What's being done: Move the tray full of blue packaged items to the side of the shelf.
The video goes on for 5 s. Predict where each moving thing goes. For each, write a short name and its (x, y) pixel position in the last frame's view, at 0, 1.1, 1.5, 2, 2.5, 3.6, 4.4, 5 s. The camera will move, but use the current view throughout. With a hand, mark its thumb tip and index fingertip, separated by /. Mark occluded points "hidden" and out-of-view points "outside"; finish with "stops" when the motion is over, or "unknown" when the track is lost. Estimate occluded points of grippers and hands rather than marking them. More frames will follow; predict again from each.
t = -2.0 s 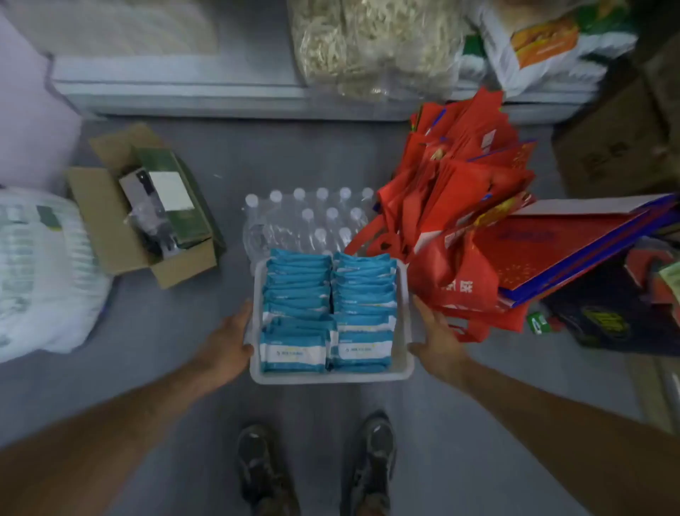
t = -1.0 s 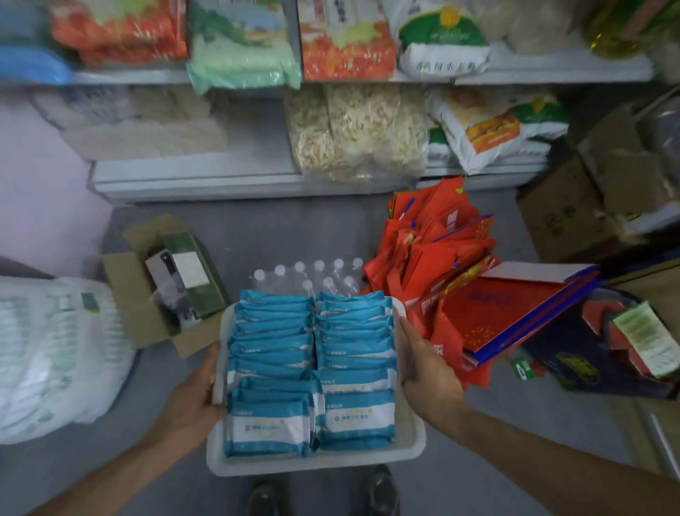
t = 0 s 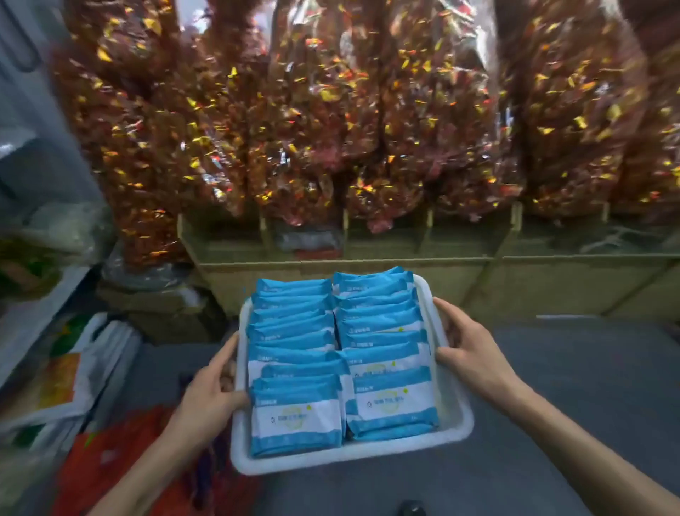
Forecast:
white plastic tray: (346, 370) outside outside outside outside hidden outside outside
blue and white wipes packet: (296, 418) outside outside outside outside outside outside outside
blue and white wipes packet: (394, 402) outside outside outside outside hidden outside outside
left hand: (255, 407)/(248, 332) outside outside outside outside outside outside outside
right hand: (435, 357)/(430, 301) outside outside outside outside unknown

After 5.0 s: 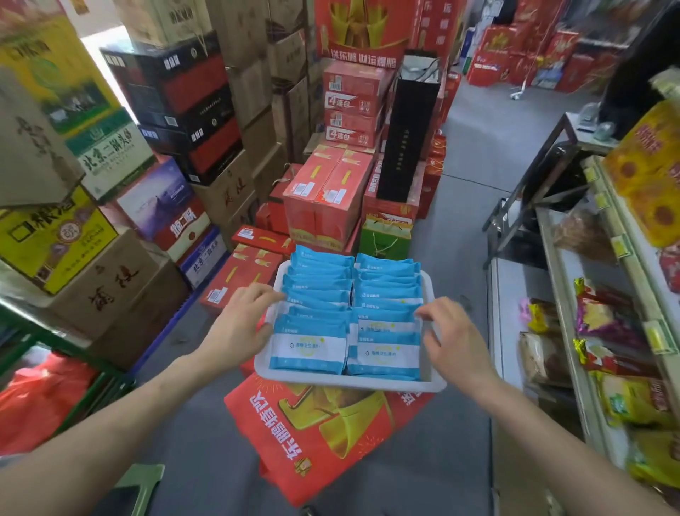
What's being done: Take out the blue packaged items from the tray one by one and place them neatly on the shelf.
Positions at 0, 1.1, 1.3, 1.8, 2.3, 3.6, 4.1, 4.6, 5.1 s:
blue and white wipes packet: (309, 347) (312, 350) (308, 354) (336, 317) outside hidden hidden hidden hidden
blue and white wipes packet: (386, 353) (383, 356) (387, 356) (424, 331) outside hidden hidden hidden hidden
left hand: (268, 323)/(286, 297) (298, 346)/(320, 330) (300, 348)/(318, 335) (325, 313)/(348, 315) outside unknown
right hand: (430, 330)/(420, 317) (409, 357)/(385, 360) (417, 354)/(388, 359) (454, 338)/(412, 329) outside unknown

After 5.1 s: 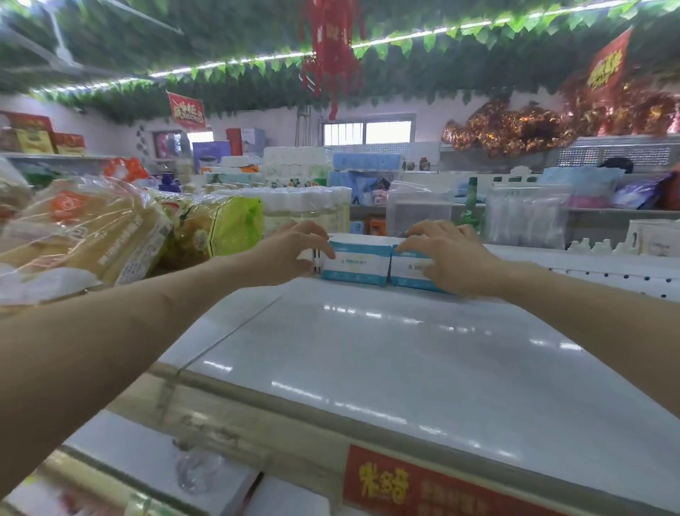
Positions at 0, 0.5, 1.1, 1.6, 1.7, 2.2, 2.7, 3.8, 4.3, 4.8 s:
blue and white wipes packet: (424, 269) hidden hidden hidden hidden hidden hidden (413, 278) stops
blue and white wipes packet: hidden hidden hidden hidden hidden hidden hidden outside outside (116, 264)
left hand: (309, 268)/(333, 260) outside unknown
right hand: (427, 268)/(397, 247) (10, 309)/outside unknown

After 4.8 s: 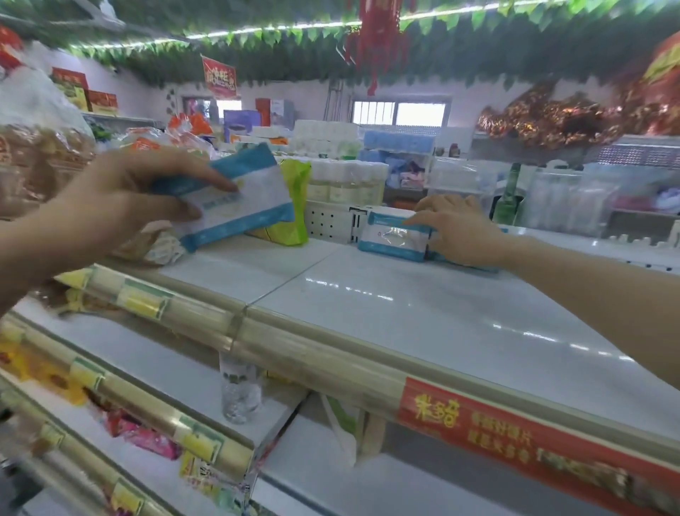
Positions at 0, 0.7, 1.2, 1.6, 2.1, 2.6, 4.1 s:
blue and white wipes packet: (225, 198) (395, 235) (399, 234) hidden hidden hidden hidden
left hand: (180, 178)/(212, 164) (368, 240)/(394, 239) (369, 239)/(393, 240) (219, 271)/(244, 248) unknown
right hand: (430, 239)/(406, 223) (562, 303)/(527, 277) (528, 295)/(494, 275) (360, 246)/(344, 231) unknown

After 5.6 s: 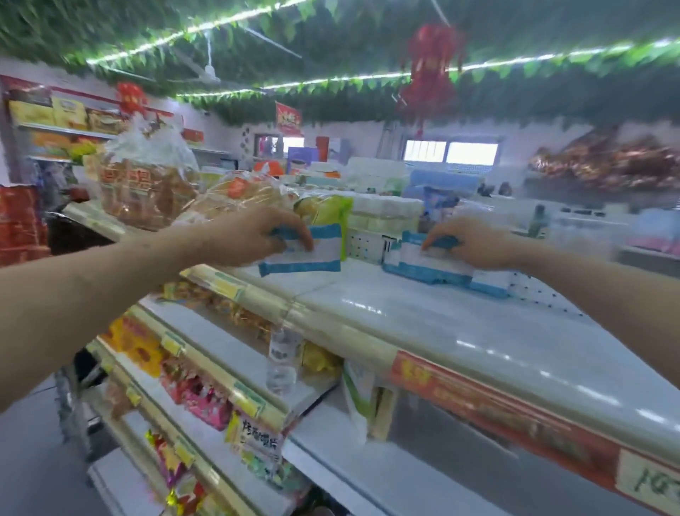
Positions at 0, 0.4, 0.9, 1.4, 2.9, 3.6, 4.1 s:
blue and white wipes packet: (302, 250) (323, 243) (351, 244) (405, 264) hidden hidden hidden
blue and white wipes packet: (436, 259) (415, 265) (413, 264) hidden hidden hidden hidden
left hand: (284, 241)/(310, 245) (311, 241)/(332, 241) (341, 242)/(358, 241) (392, 256)/(408, 257) outside unknown
right hand: (451, 251)/(426, 251) (430, 260)/(408, 259) (419, 268)/(407, 254) (470, 267)/(457, 252) outside unknown

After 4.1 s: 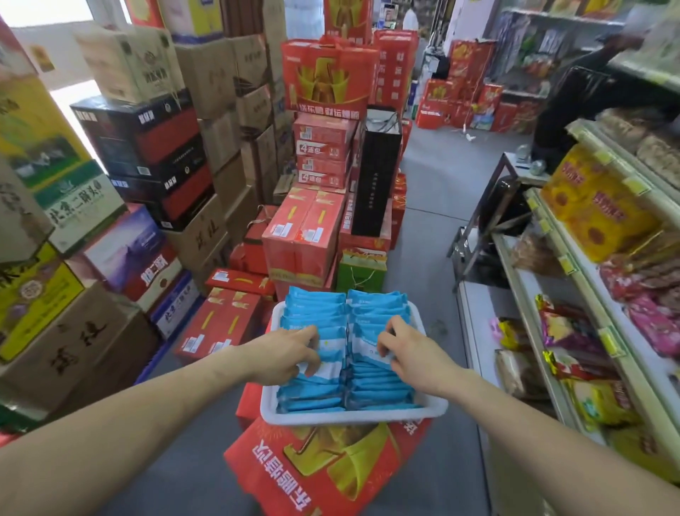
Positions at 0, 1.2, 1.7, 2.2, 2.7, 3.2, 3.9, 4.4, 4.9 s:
blue and white wipes packet: (317, 367) hidden hidden outside hidden hidden hidden hidden hidden
blue and white wipes packet: hidden hidden hidden hidden hidden hidden hidden (338, 357) (318, 352)
blue and white wipes packet: hidden hidden hidden hidden hidden hidden hidden (409, 351) (380, 343)
left hand: (291, 365)/(308, 373) outside outside outside unknown
right hand: (393, 356)/(386, 354) outside unknown

